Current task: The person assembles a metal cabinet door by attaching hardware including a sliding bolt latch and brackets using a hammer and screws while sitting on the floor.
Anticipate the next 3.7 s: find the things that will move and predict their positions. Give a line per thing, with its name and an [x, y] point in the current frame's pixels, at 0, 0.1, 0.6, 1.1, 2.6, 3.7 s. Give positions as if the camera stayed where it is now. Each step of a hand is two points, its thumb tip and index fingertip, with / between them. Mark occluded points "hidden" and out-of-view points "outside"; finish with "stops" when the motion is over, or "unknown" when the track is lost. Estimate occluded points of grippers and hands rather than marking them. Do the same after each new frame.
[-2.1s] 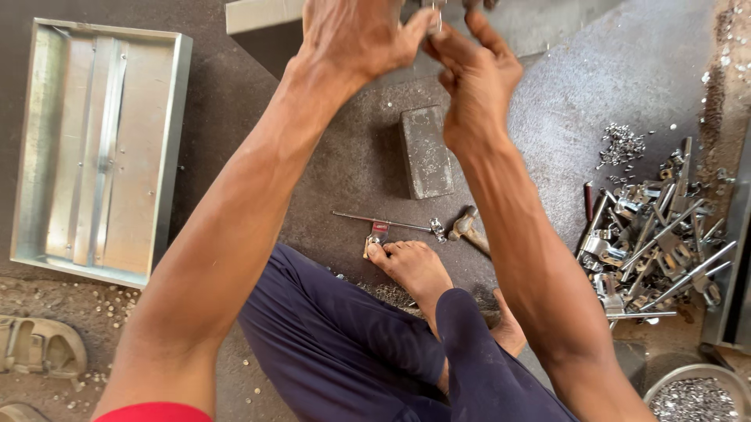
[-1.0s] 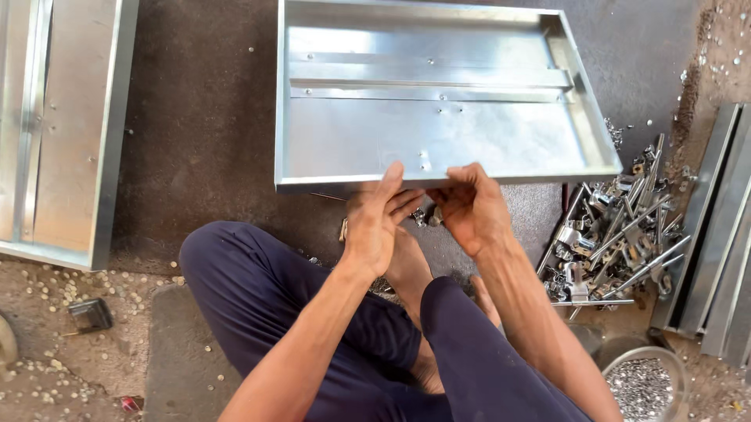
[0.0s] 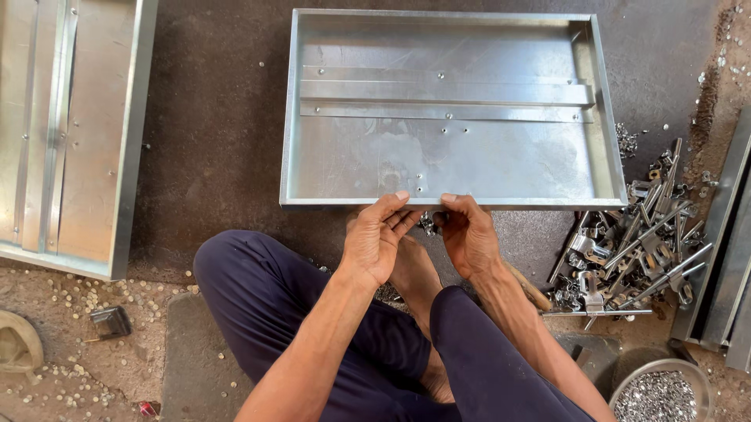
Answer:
galvanized metal door panel: [449, 108] [448, 108] [442, 106] [450, 106] [486, 85] [486, 85]
left hand: [399, 196]/[400, 197] [399, 197]/[404, 198] [406, 199]/[399, 197] [401, 194]/[394, 198] [414, 231]/[416, 227] [417, 236]/[420, 231]
right hand: [450, 197]/[451, 200] [451, 196]/[451, 200] [455, 198]/[445, 199] [446, 207]/[443, 194] [437, 243]/[434, 231] [429, 242]/[430, 233]

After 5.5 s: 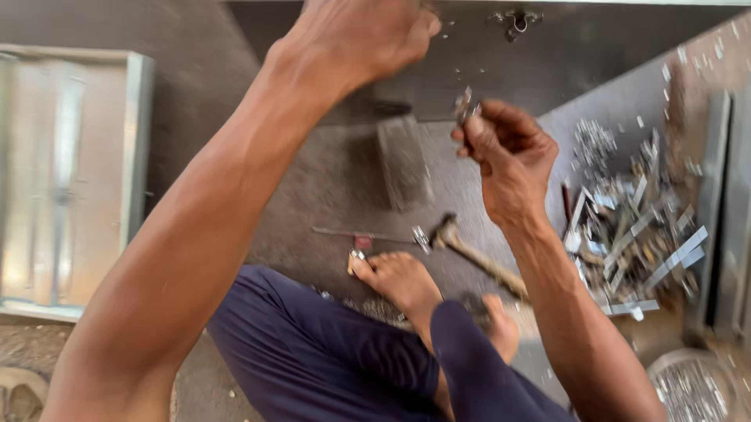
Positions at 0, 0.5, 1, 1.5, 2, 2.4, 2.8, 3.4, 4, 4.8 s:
galvanized metal door panel: [481, 47] [474, 39] [467, 30] [413, 123] [393, 102] [385, 126] [391, 122] [386, 124] [383, 135] [383, 114]
wooden-handled hammer: [479, 259] [479, 259] [479, 259] [479, 259] [479, 259] [479, 259] [446, 256] [402, 237] [420, 233] [421, 244]
small steel latch staple bracket: [465, 105] [437, 1] [445, 41] hidden hidden hidden hidden hidden hidden hidden
right hand: [474, 122]/[480, 103] [445, 13]/outside [455, 60]/[460, 45] [440, 179]/[441, 186] [417, 174]/[420, 173] [433, 215]/[456, 200] [476, 273]/[493, 252] [451, 285]/[453, 276] [442, 286]/[461, 284] [495, 283]/[487, 278]

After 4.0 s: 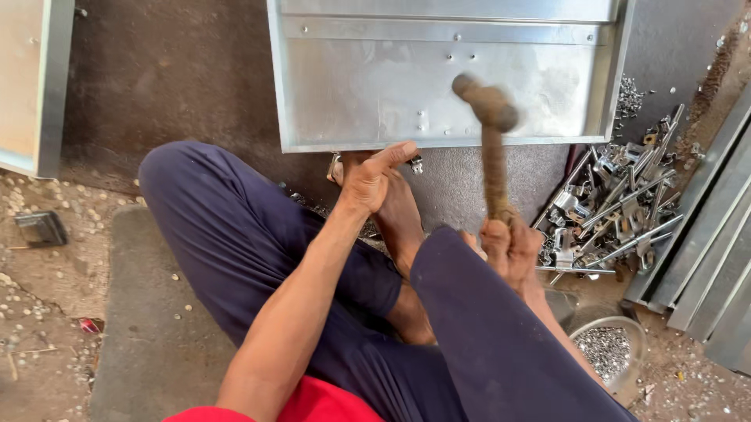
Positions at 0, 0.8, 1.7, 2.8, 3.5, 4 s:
galvanized metal door panel: [446, 47] [444, 23] outside outside [487, 10] outside
wooden-handled hammer: [494, 162] [475, 178] hidden [495, 192] [579, 151] [493, 196]
rectangular iron anvil block: hidden hidden [460, 131] [428, 112] stops
left hand: [407, 155]/[411, 137] [403, 144]/[409, 136] [418, 57]/[413, 67] [364, 47]/[333, 32] [376, 53]/[348, 29] [366, 54]/[337, 32]
right hand: [471, 227]/[483, 230] [514, 235]/[505, 229] [445, 147]/[454, 115] [502, 228]/[506, 222] [430, 157]/[442, 152] [462, 200]/[469, 198]

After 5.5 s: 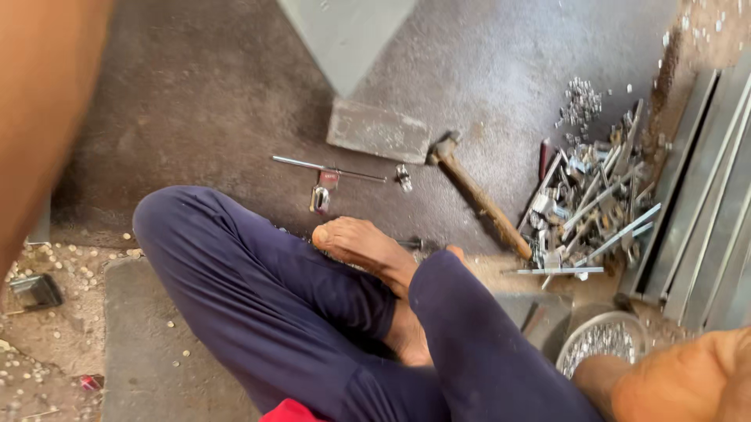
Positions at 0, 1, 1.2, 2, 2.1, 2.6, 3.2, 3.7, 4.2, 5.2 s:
galvanized metal door panel: [346, 29] [393, 85] [393, 85] [393, 85] [393, 85] [391, 80] [400, 83] stops
sliding bolt rod with hasp: [329, 173] [329, 173] [329, 173] [371, 210] [366, 210] [270, 164] [389, 116] [381, 88] [388, 84] [369, 68]
small steel latch staple bracket: hidden [321, 52] [321, 52] [321, 52] [321, 52] [320, 62] [318, 113] hidden hidden hidden
small steel bolt guide bracket: [404, 178] hidden hidden [449, 211] [439, 209] [337, 128] [448, 130] [444, 97] [450, 93] [421, 68]
pinch of small rivets: hidden hidden hidden hidden hidden hidden hidden hidden [599, 106] [530, 84]
left hand: [179, 66]/[175, 33] [343, 235]/[351, 212] [347, 201]/[355, 175] [393, 222]/[425, 199] [395, 225]/[426, 201] [314, 134]/[324, 111] [422, 119]/[443, 121] [432, 91]/[442, 87] [434, 86]/[449, 83] [394, 63]/[414, 62]
right hand: [326, 245]/[320, 236] [420, 230]/[420, 208] [407, 197]/[412, 187] [448, 229]/[456, 208] [444, 228]/[450, 209] [462, 167]/[480, 148] [574, 107]/[577, 111] [594, 104]/[591, 106] [610, 106]/[601, 112] [526, 52]/[525, 49]

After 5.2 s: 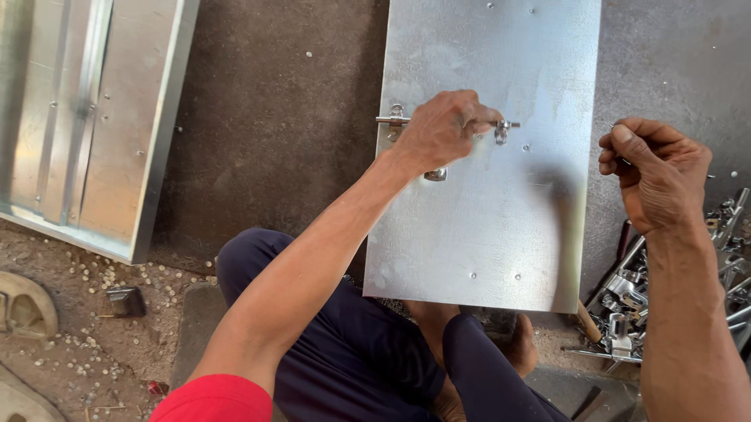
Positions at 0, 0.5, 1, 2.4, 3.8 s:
sliding bolt rod with hasp: [446, 122] [434, 121] [427, 119] stops
small steel bolt guide bracket: [502, 130] [469, 126] [469, 125] [462, 127] [457, 128]
pinch of small rivets: [620, 159] [516, 108] hidden hidden hidden
left hand: [476, 125]/[495, 124] [464, 131]/[461, 118] [463, 128]/[459, 117] [456, 128]/[463, 117] [456, 125]/[459, 117]
right hand: [618, 129]/[617, 126] [486, 105]/[481, 102] [479, 106]/[483, 116] [478, 132]/[479, 135] [487, 128]/[499, 126]

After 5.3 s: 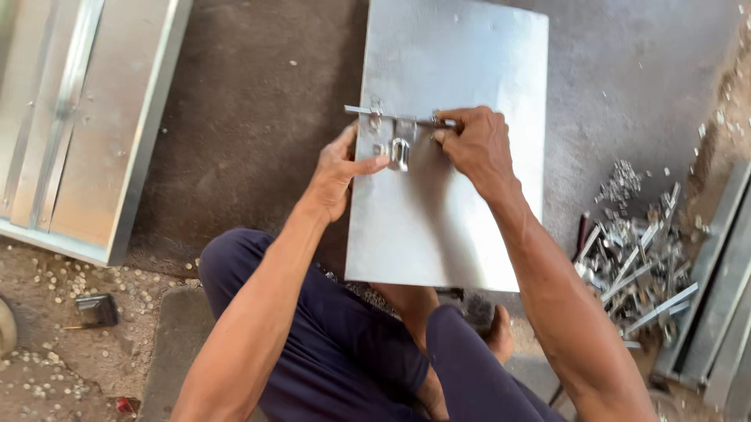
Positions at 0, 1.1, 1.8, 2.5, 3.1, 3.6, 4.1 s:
galvanized metal door panel: [449, 143] [472, 144] [466, 111] [430, 55] [405, 126] [396, 129] [405, 128]
wooden-handled hammer: hidden [546, 288] [546, 288] [546, 288] [527, 265] [511, 247] [541, 292]
rectangular iron anvil block: hidden hidden [470, 207] [425, 143] hidden hidden hidden
sliding bolt rod with hasp: [402, 123] [501, 241] [505, 193] [452, 124] [431, 249] [426, 241] [428, 241]
left hand: [388, 163]/[376, 118] [426, 247]/[434, 241] [416, 145]/[445, 135] [376, 71]/[409, 54] [379, 192]/[407, 179] [371, 178]/[396, 170] [375, 177]/[400, 169]
right hand: [440, 132]/[437, 115] [526, 185]/[527, 203] [510, 195]/[501, 178] [426, 118]/[443, 116] [517, 214]/[525, 214] [513, 229]/[526, 226] [559, 351]/[553, 335]

